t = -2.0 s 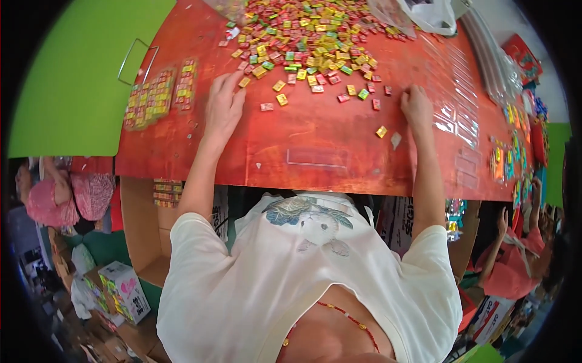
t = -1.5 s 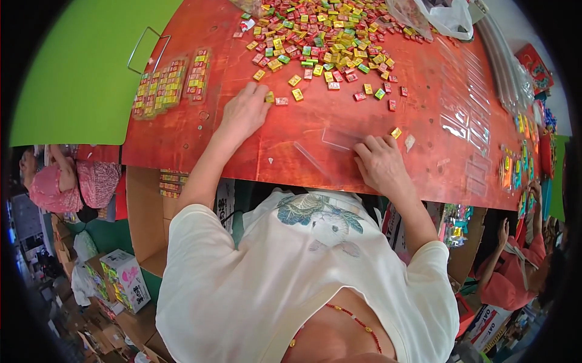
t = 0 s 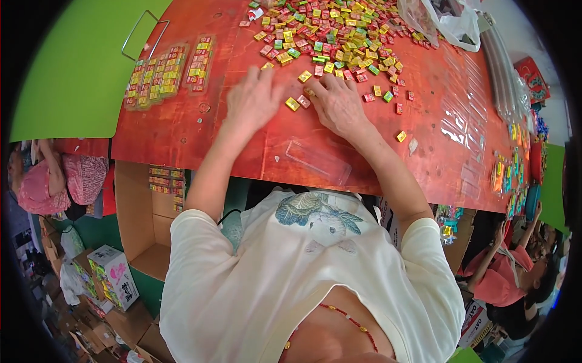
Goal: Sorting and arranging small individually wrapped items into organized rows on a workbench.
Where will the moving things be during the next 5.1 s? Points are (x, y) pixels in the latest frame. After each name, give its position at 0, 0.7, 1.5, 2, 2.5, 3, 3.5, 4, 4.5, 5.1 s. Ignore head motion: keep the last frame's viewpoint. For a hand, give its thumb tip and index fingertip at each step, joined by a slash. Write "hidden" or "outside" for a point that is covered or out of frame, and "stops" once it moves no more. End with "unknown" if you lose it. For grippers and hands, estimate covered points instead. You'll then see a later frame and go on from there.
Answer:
clear plastic tray: (344, 142) (344, 142) (344, 142) (344, 142) (344, 142) (344, 142) (344, 142) (366, 146) (357, 141) (351, 135)
yellow wrapped candy: (292, 103) (293, 105) (309, 99) (310, 98) (311, 98) (309, 100) (327, 108) (362, 142) (353, 138) hidden
yellow wrapped candy: (310, 92) (315, 98) (316, 97) (318, 97) (319, 97) (317, 98) (335, 109) (368, 148) (360, 142) hidden
red wrapped candy: hidden hidden (323, 75) (324, 84) (327, 91) (325, 95) (344, 107) (375, 150) hidden hidden
yellow wrapped candy: hidden hidden hidden (333, 83) (335, 90) (333, 97) (358, 124) (381, 153) (367, 145) hidden
left hand: (281, 88)/(270, 77) (291, 115)/(279, 106) (305, 110)/(298, 94) (304, 114)/(298, 90) (305, 114)/(301, 88) (306, 112)/(302, 90) (320, 115)/(323, 102) (345, 143)/(361, 125) (343, 153)/(356, 117) (335, 146)/(346, 107)
right hand: (312, 98)/(313, 88) (316, 83)/(316, 75) (323, 95)/(324, 83) (328, 101)/(331, 93) (334, 98)/(329, 82) (334, 103)/(331, 88) (346, 112)/(348, 101) (376, 158)/(384, 141) (369, 151)/(371, 145) (352, 148)/(350, 134)

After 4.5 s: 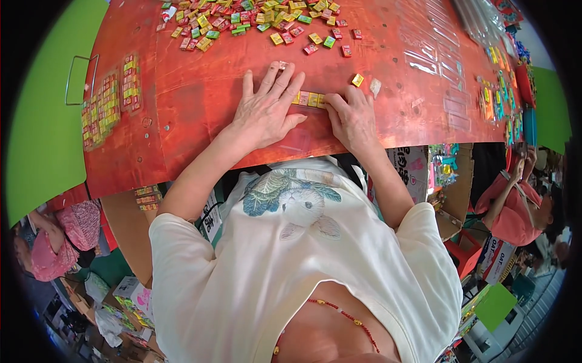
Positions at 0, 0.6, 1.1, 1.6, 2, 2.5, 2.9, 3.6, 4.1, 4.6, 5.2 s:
clear plastic tray: (309, 100) (300, 96) (300, 96) (311, 98) (309, 95) (307, 96) (303, 95) (297, 93) (297, 94) (310, 90) (334, 95)
yellow wrapped candy: (322, 101) hidden hidden hidden hidden hidden hidden hidden hidden hidden (347, 99)
left hand: (299, 117)/(300, 75) (287, 113)/(285, 68) (289, 111)/(286, 66) (272, 104)/(268, 69) (269, 104)/(270, 83) (289, 101)/(299, 79) (282, 100)/(294, 78) (276, 95)/(281, 78) (270, 110)/(276, 88) (282, 106)/(291, 78) (311, 102)/(329, 82)
right hand: (326, 107)/(326, 99) (305, 109)/(297, 95) (302, 109)/(296, 97) (320, 110)/(315, 92) (309, 114)/(303, 94) (307, 112)/(304, 100) (303, 113)/(309, 107) (293, 110)/(301, 108) (292, 113)/(296, 106) (309, 106)/(309, 96) (355, 114)/(357, 99)

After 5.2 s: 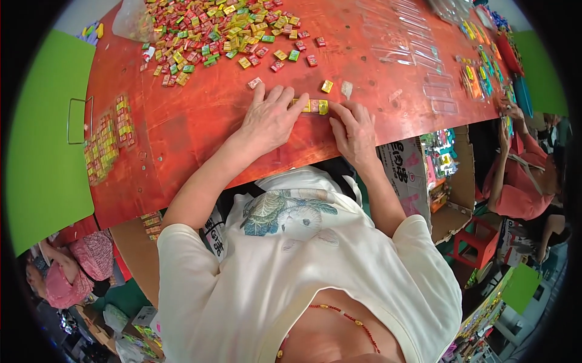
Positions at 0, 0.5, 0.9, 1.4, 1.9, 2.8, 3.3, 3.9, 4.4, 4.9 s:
clear plastic tray: (307, 106) (309, 107) (308, 102) (216, 102) (156, 130) stops
green wrapped candy: hidden hidden hidden hidden hidden hidden (235, 112) (256, 116) stops
red wrapped candy: hidden hidden hidden hidden hidden hidden (225, 104) (208, 130) (217, 129) (217, 126)
left hand: (289, 117)/(303, 95) (285, 118)/(302, 97) (283, 115)/(300, 94) (217, 118)/(219, 98) (210, 101)/(202, 76) (232, 107)/(239, 87) (211, 124)/(219, 97) (213, 132)/(203, 126) (219, 136)/(206, 131) (219, 134)/(205, 127)
right hand: (334, 121)/(332, 106) (326, 112)/(328, 102) (325, 108)/(325, 102) (343, 111)/(337, 103) (310, 80)/(314, 56) (279, 103)/(266, 86) (271, 101)/(263, 86) (262, 122)/(261, 110) (235, 124)/(234, 109) (253, 99)/(251, 88)

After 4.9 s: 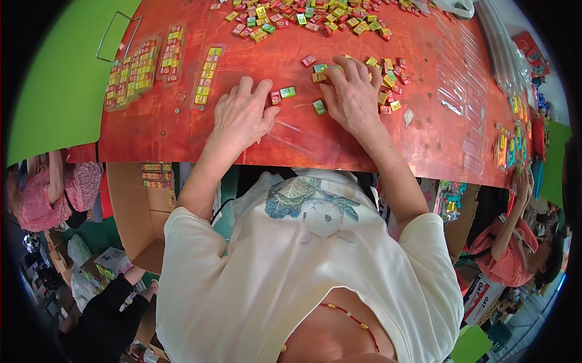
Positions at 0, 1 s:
yellow wrapped candy: (318, 77) (304, 84)
left hand: (274, 106)/(262, 93) (292, 100)/(279, 88)
right hand: (323, 87)/(327, 76) (314, 89)/(315, 79)

